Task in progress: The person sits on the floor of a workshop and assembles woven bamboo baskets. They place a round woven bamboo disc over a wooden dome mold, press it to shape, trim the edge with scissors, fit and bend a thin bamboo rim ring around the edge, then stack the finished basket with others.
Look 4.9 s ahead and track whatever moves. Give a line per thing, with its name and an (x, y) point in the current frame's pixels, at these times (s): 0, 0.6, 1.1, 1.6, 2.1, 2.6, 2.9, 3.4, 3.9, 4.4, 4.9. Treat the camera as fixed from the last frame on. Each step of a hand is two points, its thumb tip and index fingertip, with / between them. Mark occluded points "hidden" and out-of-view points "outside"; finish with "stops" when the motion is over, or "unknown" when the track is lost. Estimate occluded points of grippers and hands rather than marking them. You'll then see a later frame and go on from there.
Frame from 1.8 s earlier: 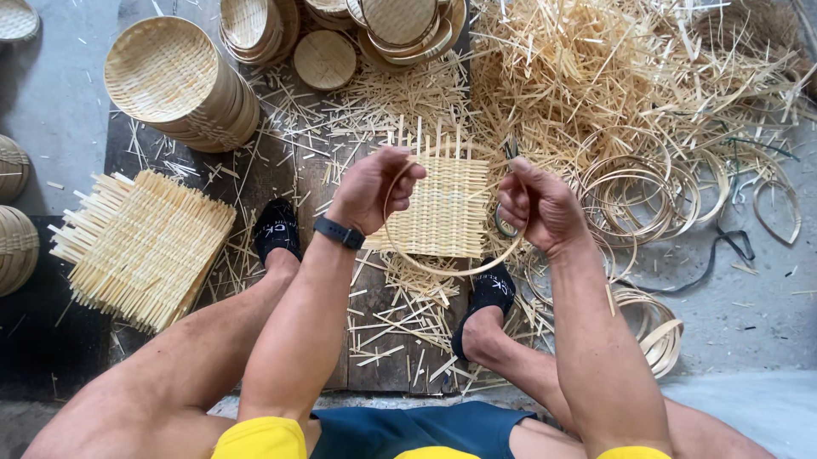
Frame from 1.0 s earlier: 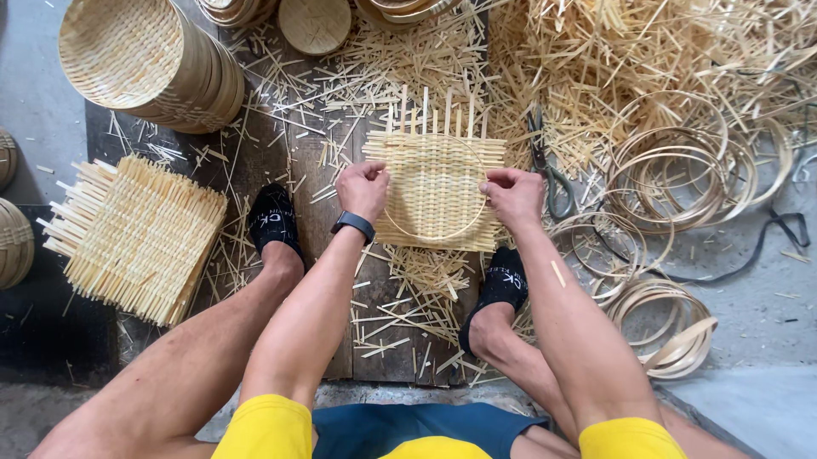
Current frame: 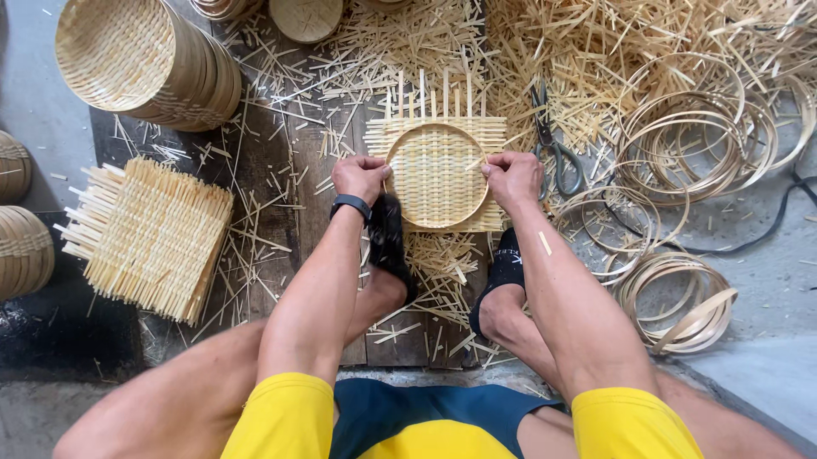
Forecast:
thin bamboo rim ring: (437, 176) (440, 179) (443, 184) (446, 186) (445, 187) (445, 188) (446, 188) (448, 194) (440, 192) (441, 195) (446, 154)
woven bamboo mat: (437, 172) (437, 172) (436, 167) (441, 170) (444, 171) (444, 179) (446, 179) (448, 171) (442, 176) (444, 179) (454, 157)
left hand: (390, 167)/(382, 160) (391, 172)/(386, 167) (449, 139)/(449, 122) (447, 136)/(448, 125) (445, 135)/(447, 125) (447, 132)/(448, 121) (447, 135)/(447, 129) (444, 140)/(441, 139) (444, 142)/(439, 145) (447, 140)/(434, 143) (447, 173)/(456, 170)
right hand: (487, 168)/(491, 161) (490, 172)/(496, 165) (431, 241)/(424, 165) (433, 238)/(423, 174) (421, 242)/(425, 183) (441, 227)/(448, 227) (440, 228)/(442, 226) (412, 234)/(421, 186) (455, 149)/(455, 136) (485, 130)/(470, 142) (617, 193)/(619, 192)

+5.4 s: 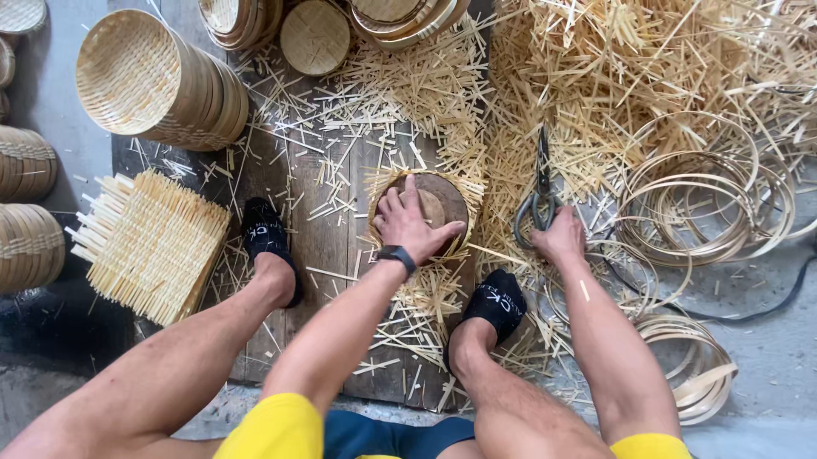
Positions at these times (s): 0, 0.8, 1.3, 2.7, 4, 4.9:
thin bamboo rim ring: (420, 217) (428, 217) (436, 220) (429, 229) (424, 225) (433, 226)
round wooden dome mold: (423, 214) (428, 215) (436, 219) (430, 229) (427, 224) (435, 226)
large metal scissors: (541, 194) (509, 263) (496, 226) (503, 220) (498, 214) (512, 215)
left hand: (455, 224)/(407, 179) (458, 231)/(416, 194) (462, 238)/(434, 196) (445, 261)/(453, 213) (449, 260)/(455, 204) (458, 261)/(466, 204)
right hand: (536, 233)/(559, 213) (498, 281)/(527, 261) (502, 248)/(534, 238) (529, 227)/(543, 228) (527, 226)/(537, 220) (526, 237)/(552, 223)

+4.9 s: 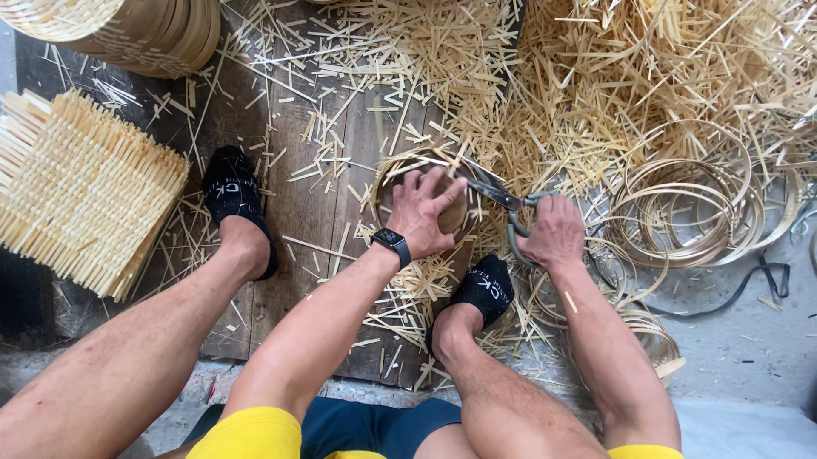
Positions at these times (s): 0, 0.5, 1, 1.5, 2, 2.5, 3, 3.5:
large metal scissors: (508, 201) (504, 194) (499, 186) (496, 188) (487, 187) (487, 190) (505, 193) (516, 205)
left hand: (447, 243)/(465, 184) (461, 243)/(462, 174) (433, 253)/(468, 194) (451, 248)/(465, 189) (424, 255)/(465, 215) (415, 257)/(460, 225) (414, 260)/(455, 230) (426, 264)/(462, 225)
right hand: (514, 224)/(542, 213) (510, 215)/(538, 200) (508, 218)/(534, 191) (508, 213)/(539, 196) (512, 208)/(532, 192) (509, 206)/(527, 198) (516, 219)/(547, 196) (518, 222)/(540, 220)

